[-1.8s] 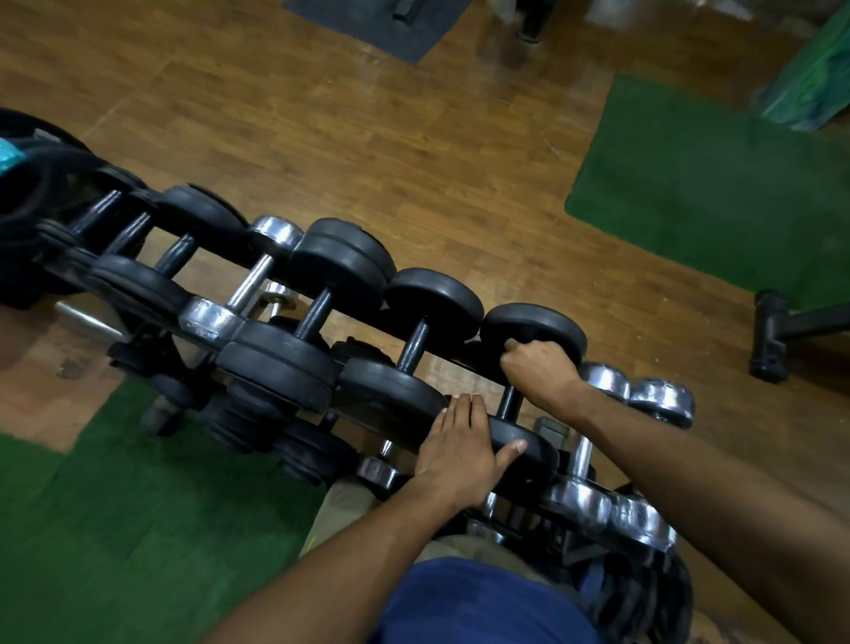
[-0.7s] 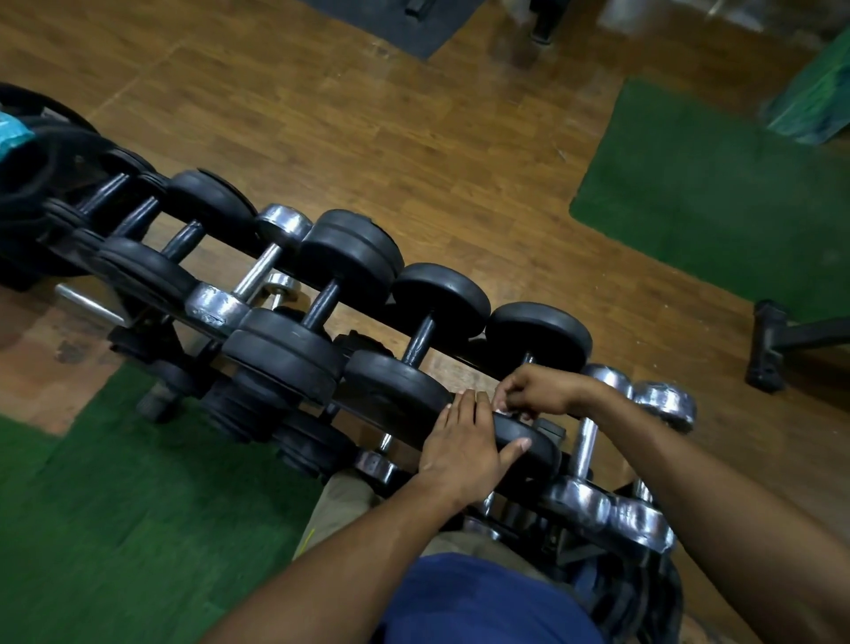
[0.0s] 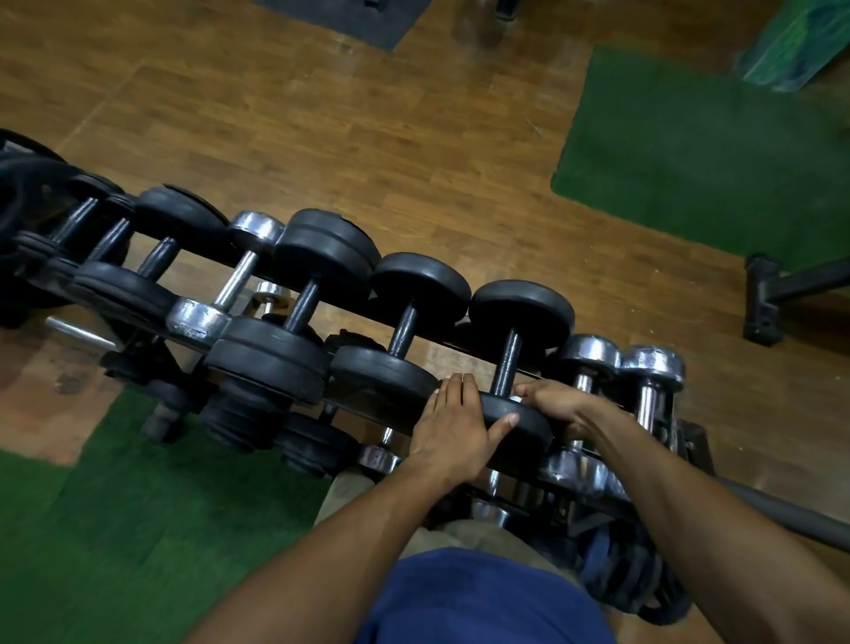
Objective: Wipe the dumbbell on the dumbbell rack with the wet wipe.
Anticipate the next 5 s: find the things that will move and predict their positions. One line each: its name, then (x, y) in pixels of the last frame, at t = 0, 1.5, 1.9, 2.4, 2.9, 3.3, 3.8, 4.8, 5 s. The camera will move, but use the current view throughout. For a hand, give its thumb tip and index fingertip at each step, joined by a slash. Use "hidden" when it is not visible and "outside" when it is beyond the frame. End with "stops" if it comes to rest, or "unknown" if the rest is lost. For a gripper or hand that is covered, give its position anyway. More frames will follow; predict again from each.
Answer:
crumpled white wet wipe: (515, 397) (609, 416) (580, 425) (573, 396) (564, 425) (570, 417) (592, 381) (586, 435) (583, 435)
left hand: (513, 412)/(466, 370) (552, 497)/(527, 424) (577, 519)/(546, 488) (601, 462)/(529, 454) (593, 460)/(526, 462) stops
right hand: (518, 410)/(495, 407) (606, 424)/(607, 414) (589, 437)/(573, 423) (586, 417)/(578, 414) (579, 445)/(561, 442) (582, 433)/(563, 425) (599, 394)/(590, 383) (588, 449)/(594, 450) (590, 444)/(587, 448)

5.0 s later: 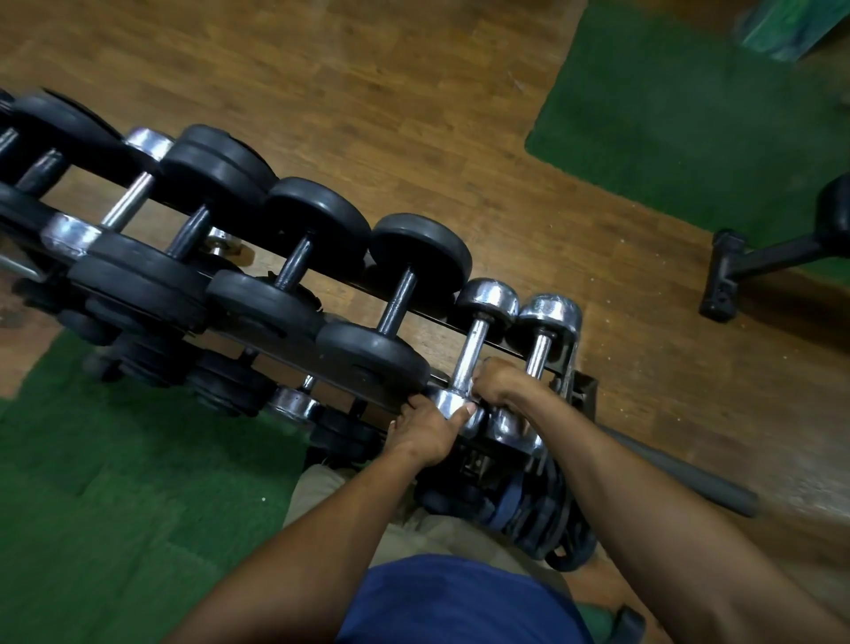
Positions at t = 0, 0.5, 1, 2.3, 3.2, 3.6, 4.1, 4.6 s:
crumpled white wet wipe: (474, 381) (457, 377) (493, 337) (460, 375) (518, 389) (509, 389) (537, 339) (548, 354)
left hand: (470, 402)/(413, 402) (469, 402)/(414, 403) (471, 402)/(414, 405) (472, 403)/(414, 397) (521, 430)/(491, 386) stops
right hand: (479, 390)/(477, 394) (476, 388)/(460, 373) (501, 348)/(491, 335) (467, 369)/(457, 379) (528, 401)/(515, 391) (520, 397)/(505, 391) (535, 345)/(535, 346) (555, 355)/(550, 346)

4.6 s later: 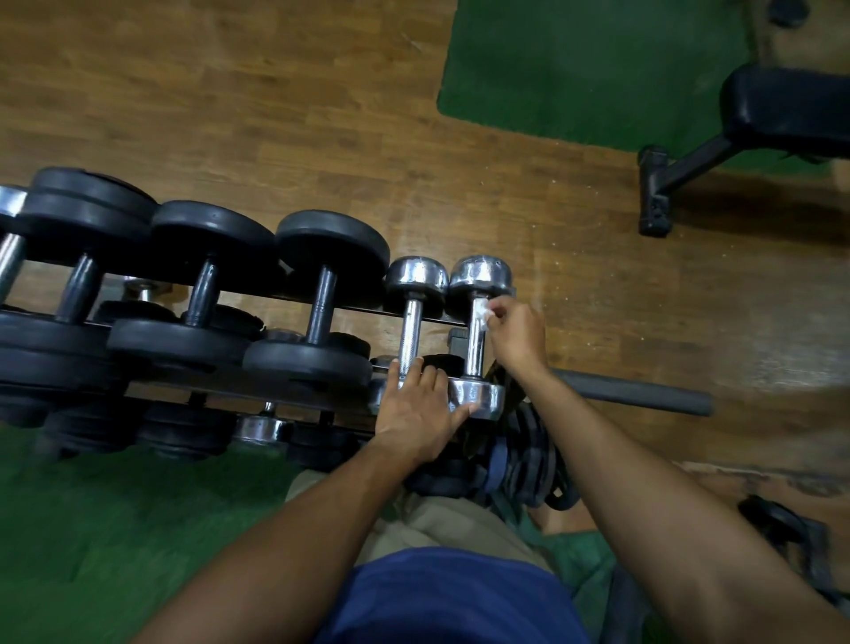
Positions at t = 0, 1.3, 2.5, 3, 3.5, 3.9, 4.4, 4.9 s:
crumpled white wet wipe: (485, 316) (462, 301) (454, 361) (407, 378) (62, 526) outside outside outside
left hand: (473, 400)/(438, 368) (460, 417)/(444, 373) (448, 432)/(443, 381) (367, 476)/(350, 420) (24, 613)/outside outside outside outside
right hand: (491, 315)/(485, 308) (487, 305)/(475, 297) (464, 348)/(462, 362) (414, 373)/(411, 381) (55, 518)/(80, 526) outside outside outside

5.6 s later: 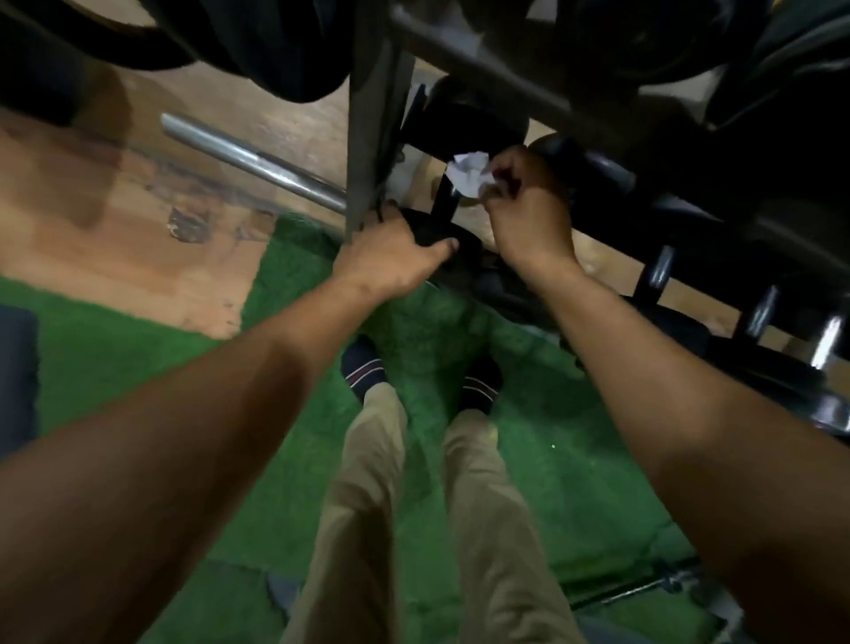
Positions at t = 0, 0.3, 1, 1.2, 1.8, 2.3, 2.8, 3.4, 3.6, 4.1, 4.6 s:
crumpled white wet wipe: (469, 174) (447, 180) (429, 194) (432, 190) (459, 153) (459, 143) (474, 163) (466, 197) (466, 203) hidden hidden
left hand: (470, 230)/(406, 213) (474, 242)/(392, 189) (480, 246)/(383, 202) (489, 241)/(395, 201) (482, 244)/(389, 194) (480, 244)/(384, 194) (479, 247)/(387, 197) stops
right hand: (488, 191)/(486, 183) (449, 212)/(450, 218) (443, 212)/(431, 212) (432, 209)/(435, 213) (461, 164)/(454, 146) (468, 155)/(462, 143) (476, 161)/(470, 164) (466, 202)/(461, 195) (461, 215)/(445, 203) (455, 218)/(450, 224) (459, 150)/(461, 151)

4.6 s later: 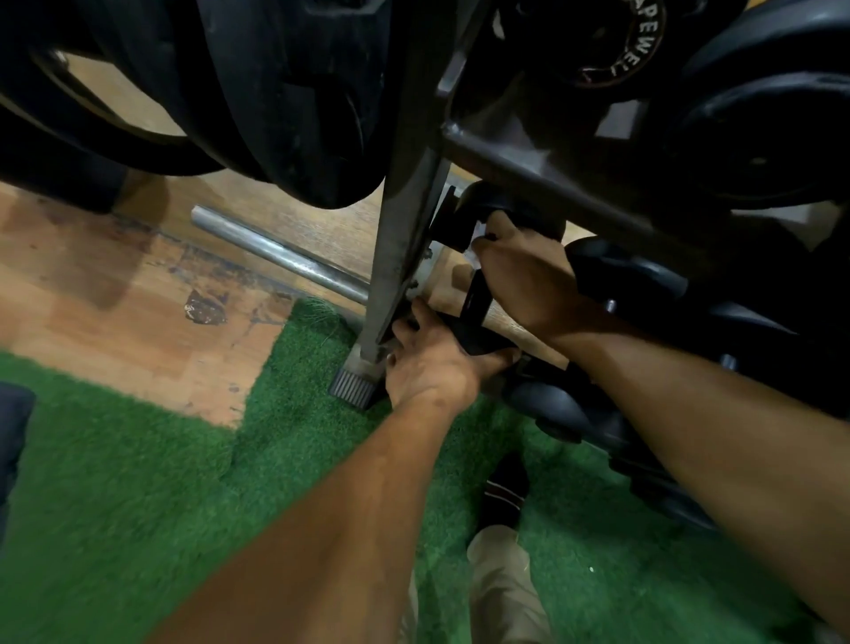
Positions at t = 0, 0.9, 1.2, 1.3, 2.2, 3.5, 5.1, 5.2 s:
crumpled white wet wipe: hidden (461, 301) (531, 297) (501, 311) (519, 262) (580, 380) (620, 306) (619, 313)
left hand: (520, 355)/(416, 298) (519, 354)/(415, 299) (521, 355)/(416, 297) (520, 357)/(417, 298) (520, 355)/(422, 299) (639, 411)/(534, 366) (644, 415)/(545, 369) (645, 417)/(546, 370)
right hand: (493, 250)/(495, 250) (460, 301)/(472, 318) (527, 293)/(516, 292) (499, 316)/(493, 318) (519, 267)/(520, 255) (591, 397)/(585, 396) (642, 302)/(630, 312) (638, 319)/(626, 327)

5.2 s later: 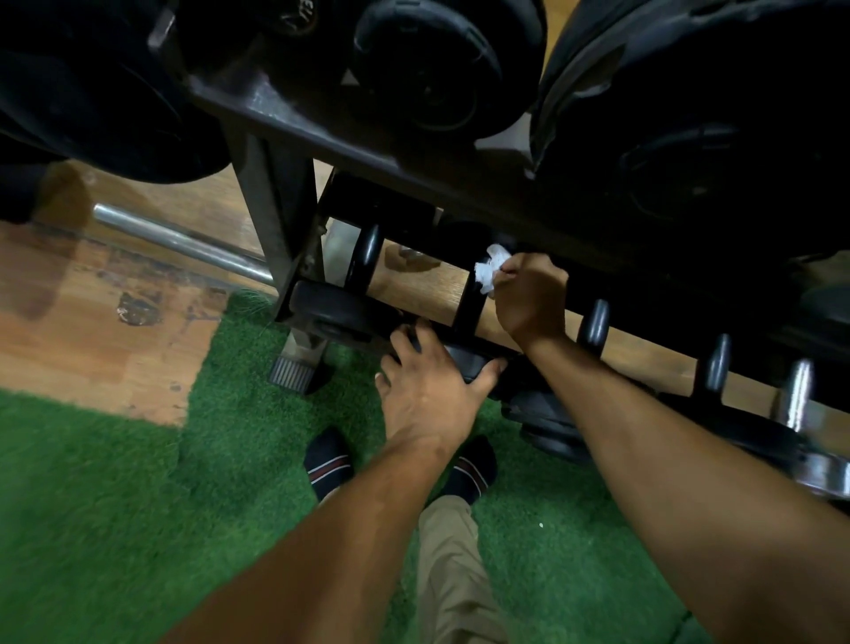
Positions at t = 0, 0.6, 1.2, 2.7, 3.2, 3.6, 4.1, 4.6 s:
crumpled white wet wipe: (490, 268) (482, 326) (494, 293) hidden (455, 327) (472, 316) (492, 303) (514, 274)
right hand: (505, 272)/(499, 282) (479, 332)/(485, 338) (489, 303)/(489, 301) (456, 298)/(452, 306) (469, 314)/(460, 323) unknown

